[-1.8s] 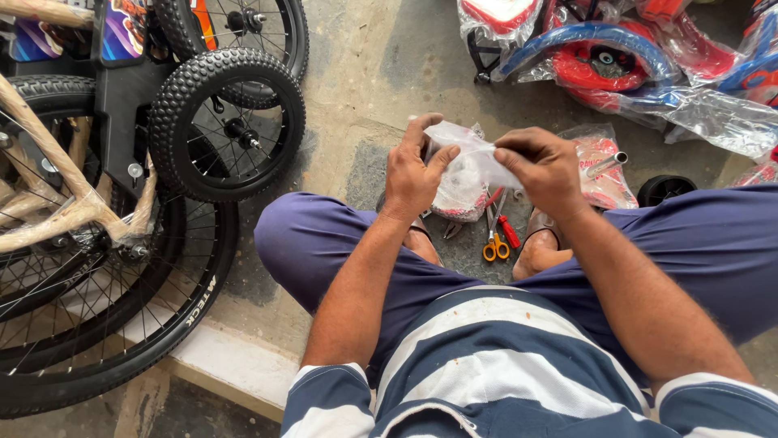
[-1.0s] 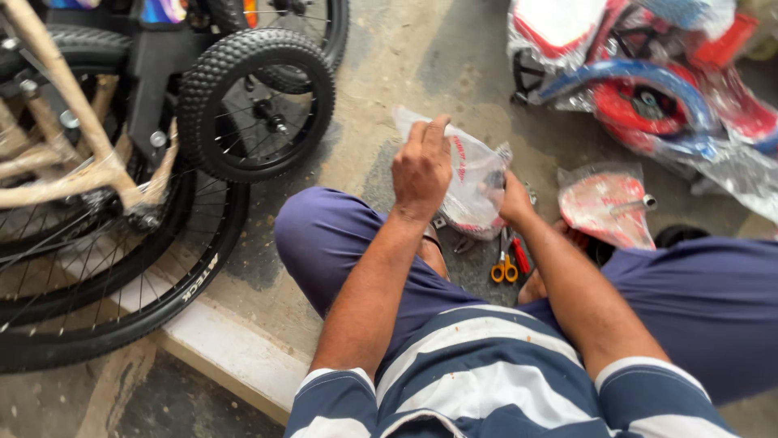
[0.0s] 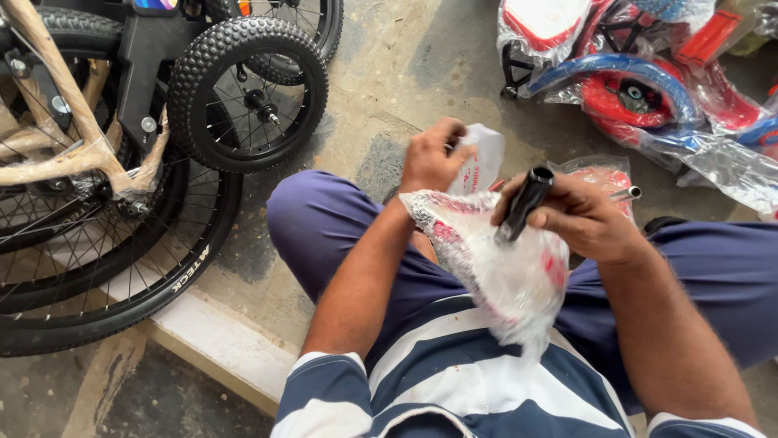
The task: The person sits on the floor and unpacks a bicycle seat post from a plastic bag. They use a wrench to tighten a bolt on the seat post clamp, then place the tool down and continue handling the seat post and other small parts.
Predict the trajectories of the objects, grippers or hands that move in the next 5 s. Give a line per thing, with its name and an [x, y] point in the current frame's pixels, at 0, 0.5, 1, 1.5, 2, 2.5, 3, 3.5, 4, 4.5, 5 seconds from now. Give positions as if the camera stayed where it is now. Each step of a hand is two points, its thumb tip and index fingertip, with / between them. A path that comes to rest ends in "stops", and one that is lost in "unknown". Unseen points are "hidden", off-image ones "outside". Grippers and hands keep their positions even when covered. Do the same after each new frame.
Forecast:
clear plastic bag with red print: [479, 158] [416, 118] [409, 91] [406, 119] [388, 161] [315, 206] [356, 195] [396, 179] [400, 185] [390, 203] [416, 209]
bubble-wrapped bicycle saddle with black post: [504, 258] [512, 224] [475, 221] [499, 238] [447, 265] [395, 288] [399, 277] [386, 274] [380, 283] [393, 278] [377, 280]
left hand: [471, 144]/[462, 133] [462, 160]/[466, 144] [402, 128]/[395, 125] [442, 163]/[448, 145] [458, 225]/[450, 205] [405, 265]/[383, 249] [411, 274]/[386, 256] [437, 258]/[408, 223] [438, 263]/[411, 227] [409, 304]/[382, 269] [439, 257]/[416, 247]
right hand: [541, 216]/[516, 191] [479, 214]/[479, 187] [497, 210]/[496, 178] [472, 215]/[483, 182] [446, 215]/[447, 198] [411, 305]/[402, 266] [433, 266]/[422, 252] [435, 293]/[424, 280] [441, 245]/[431, 215] [431, 230]/[423, 236] [430, 253]/[441, 253]

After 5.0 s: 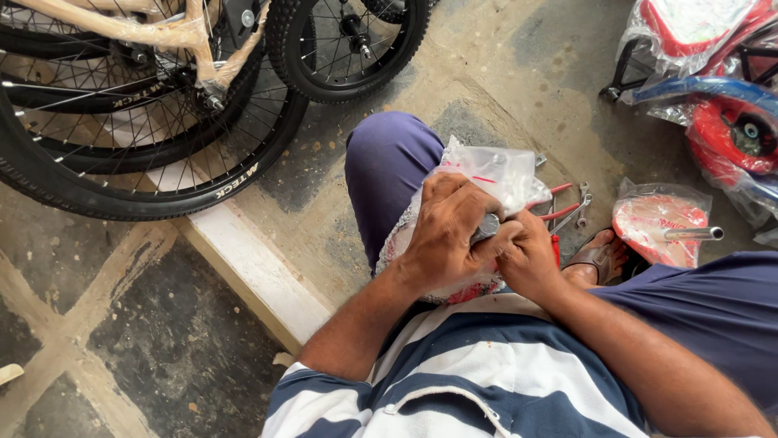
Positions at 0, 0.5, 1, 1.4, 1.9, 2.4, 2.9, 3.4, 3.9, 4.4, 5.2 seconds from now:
clear plastic bag with red print: [496, 180] [515, 191] [507, 189] [510, 200] [502, 205] [486, 191] [485, 179] [481, 191] [515, 201] [505, 217] [492, 263]
bubble-wrapped bicycle saddle with black post: [444, 237] [449, 228] [446, 228] [451, 233] [453, 245] [452, 231] [458, 231] [464, 235] [502, 195] [492, 205] [491, 218]
left hand: [519, 231]/[497, 215] [515, 242]/[503, 217] [503, 240]/[492, 222] [494, 245]/[490, 222] [495, 257]/[487, 232] [485, 246]/[482, 220] [492, 249]/[487, 206] [459, 236]/[443, 178] [474, 221]/[465, 193] [452, 209]/[469, 224] [463, 231]/[467, 202]
right hand: [488, 230]/[498, 234] [481, 248]/[497, 218] [481, 246]/[492, 230] [481, 256]/[491, 234] [498, 264]/[502, 240] [490, 249]/[490, 234] [489, 248]/[499, 241] [494, 254]/[505, 218] [547, 217]/[548, 199] [550, 226]/[545, 206] [558, 227]/[545, 209]

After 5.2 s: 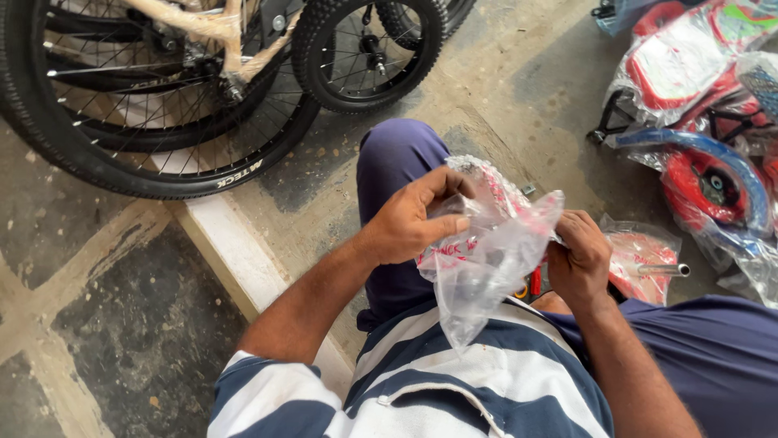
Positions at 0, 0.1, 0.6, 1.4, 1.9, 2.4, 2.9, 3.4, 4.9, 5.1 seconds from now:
clear plastic bag with red print: [489, 262] [484, 268] [527, 215] [546, 111] [574, 107] [520, 117] [526, 127] [550, 117] [479, 111] [462, 103]
bubble-wrapped bicycle saddle with black post: [492, 219] [496, 229] [503, 236] [521, 167] [548, 156] [497, 188] [494, 190] [517, 180] [455, 172] [442, 174]
left hand: [469, 223]/[474, 198] [464, 210]/[468, 185] [491, 193]/[499, 186] [480, 170]/[471, 164] [510, 198]/[489, 164] [435, 160]/[449, 129] [445, 147]/[458, 120] [463, 149]/[480, 117] [414, 144]/[407, 118] [417, 166]/[419, 145]
right hand: [551, 238]/[542, 218] [542, 244]/[538, 229] [533, 248]/[541, 226] [572, 183]/[576, 171] [596, 172]/[599, 169] [553, 184]/[547, 164] [552, 198]/[551, 183] [553, 181]/[566, 171] [485, 205]/[479, 180] [456, 197]/[451, 177]

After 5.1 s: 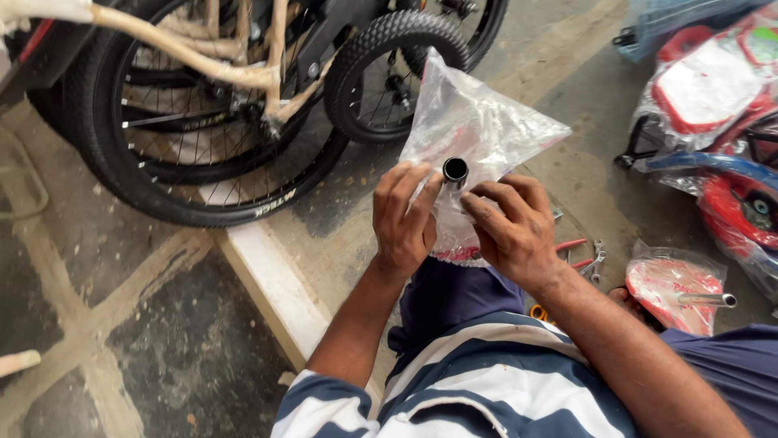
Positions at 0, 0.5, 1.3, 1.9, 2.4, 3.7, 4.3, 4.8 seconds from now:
clear plastic bag with red print: [472, 131] [471, 160] [496, 168] [504, 159] [522, 177] [555, 172] [541, 179] [545, 177]
bubble-wrapped bicycle saddle with black post: [457, 197] [459, 204] [475, 210] [480, 206] [526, 211] [574, 186] [574, 193] [557, 199]
left hand: [433, 191]/[433, 172] [439, 218]/[427, 203] [456, 214]/[422, 186] [464, 215]/[438, 185] [479, 169]/[484, 159] [537, 181]/[529, 163] [549, 190]/[534, 183] [538, 173]/[538, 154]
right hand: [472, 218]/[466, 199] [482, 225]/[485, 216] [504, 251]/[506, 240] [470, 277]/[490, 236] [509, 258]/[505, 242] [571, 210]/[580, 187] [573, 212]/[610, 177] [545, 217]/[550, 184]

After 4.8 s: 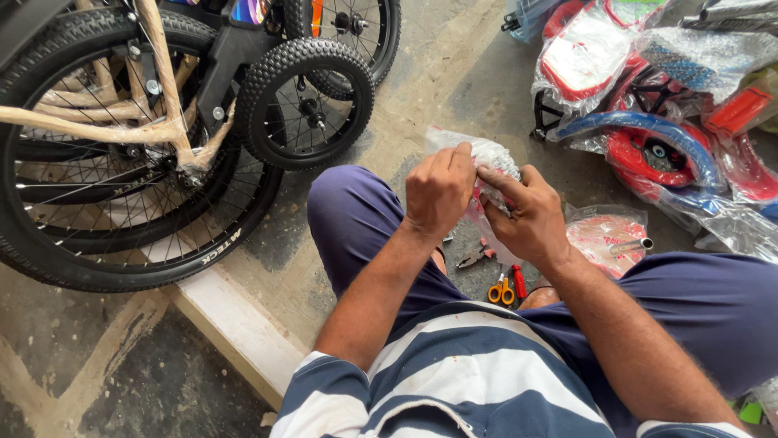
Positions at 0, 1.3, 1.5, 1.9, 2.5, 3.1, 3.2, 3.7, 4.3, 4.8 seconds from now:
clear plastic bag with red print: [477, 164] [517, 116] [517, 115] [524, 125] [510, 169] [428, 259] [426, 262] [420, 268] [416, 277] [408, 269]
bubble-wrapped bicycle saddle with black post: [492, 183] [523, 132] [522, 131] [532, 133] [509, 179] [432, 256] [429, 259] [419, 260] [415, 271] [409, 266]
left hand: [470, 162]/[465, 144] [498, 169]/[483, 146] [475, 160]/[471, 147] [505, 201]/[496, 202] [463, 162]/[464, 119] [433, 212]/[446, 187] [429, 214]/[436, 186] [409, 247]/[393, 238] [392, 231]/[389, 222] [414, 257]/[388, 237]
right hand: [486, 201]/[483, 169] [535, 162]/[548, 136] [530, 167]/[548, 137] [539, 153]/[555, 141] [558, 166]/[556, 154] [460, 249]/[451, 231] [457, 244]/[451, 229] [438, 242]/[435, 223] [424, 225]/[434, 218] [415, 278]/[435, 241]

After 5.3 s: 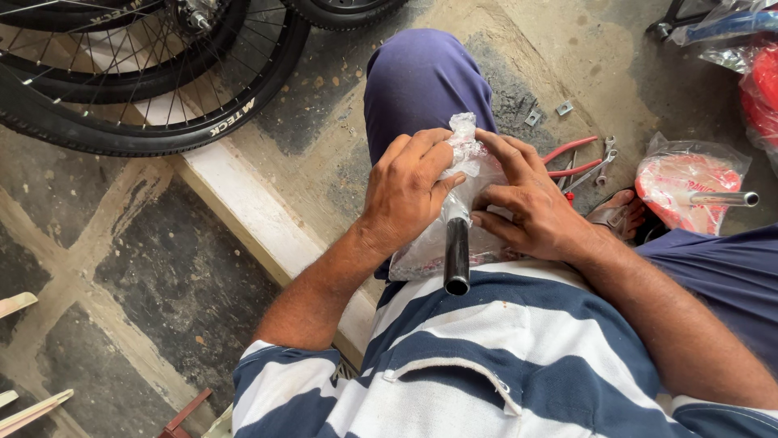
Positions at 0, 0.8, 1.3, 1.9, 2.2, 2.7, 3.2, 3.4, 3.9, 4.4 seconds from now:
left hand: [465, 177]/[454, 155] [441, 173]/[444, 170] [445, 230]/[446, 215] [431, 233]/[434, 235] [437, 227]/[427, 232] [434, 229]/[434, 232] [443, 210]/[444, 201] [447, 211]/[462, 190] [451, 172]/[434, 162] [440, 170]/[421, 153]
right hand: [475, 227]/[476, 207] [473, 229]/[465, 202] [472, 228]/[467, 215] [465, 243]/[466, 222] [465, 239]/[465, 220] [467, 239]/[464, 221] [469, 235]/[468, 216] [470, 234]/[469, 210] [488, 165]/[487, 151] [476, 145]/[492, 138]

